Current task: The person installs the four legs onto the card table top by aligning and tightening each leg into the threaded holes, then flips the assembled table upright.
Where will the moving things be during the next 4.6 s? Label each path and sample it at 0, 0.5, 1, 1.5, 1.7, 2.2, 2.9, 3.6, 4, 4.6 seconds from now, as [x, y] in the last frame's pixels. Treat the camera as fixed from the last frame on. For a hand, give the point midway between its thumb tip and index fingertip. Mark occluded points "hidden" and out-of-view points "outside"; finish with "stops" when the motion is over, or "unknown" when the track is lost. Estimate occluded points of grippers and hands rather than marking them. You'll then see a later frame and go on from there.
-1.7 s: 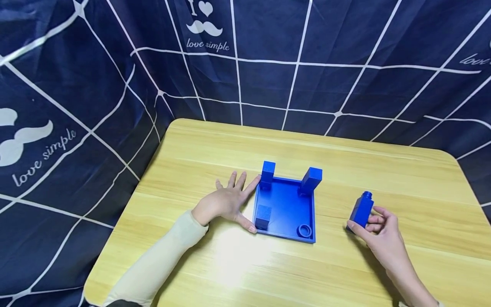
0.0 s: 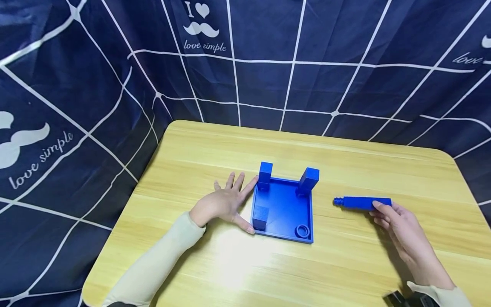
blue square table leg with threaded end: [363, 203] [367, 201] [365, 200] [358, 195] [356, 195] [348, 197] [325, 207] [316, 213] [313, 217] [310, 222]
right hand: [384, 206] [388, 200] [381, 191] [374, 188] [372, 188] [362, 191] [339, 203] [329, 211] [326, 217] [321, 225]

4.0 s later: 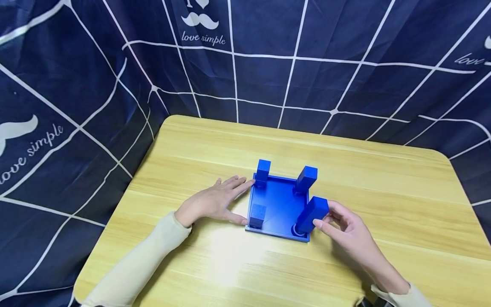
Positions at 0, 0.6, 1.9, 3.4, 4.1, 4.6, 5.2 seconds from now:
right hand: [324, 216] [319, 224] [314, 224] [318, 226] [312, 216] [316, 227] [315, 223]

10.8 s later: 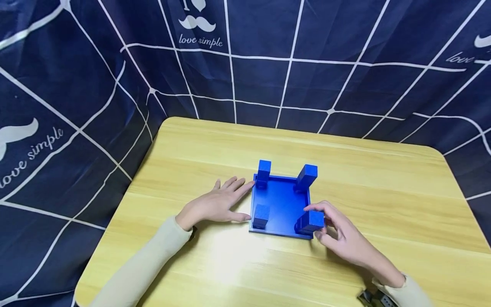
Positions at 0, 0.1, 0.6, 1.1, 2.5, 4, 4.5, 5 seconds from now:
blue miniature table top with attached legs: [281, 206] [281, 206] [281, 206] [282, 206] [284, 199] [299, 191] [292, 193] hidden
left hand: [259, 200] [258, 199] [258, 193] [262, 195] [264, 185] [266, 182] [267, 182] unknown
right hand: [318, 222] [322, 220] [326, 203] [313, 200] [318, 203] [336, 190] [333, 197] unknown

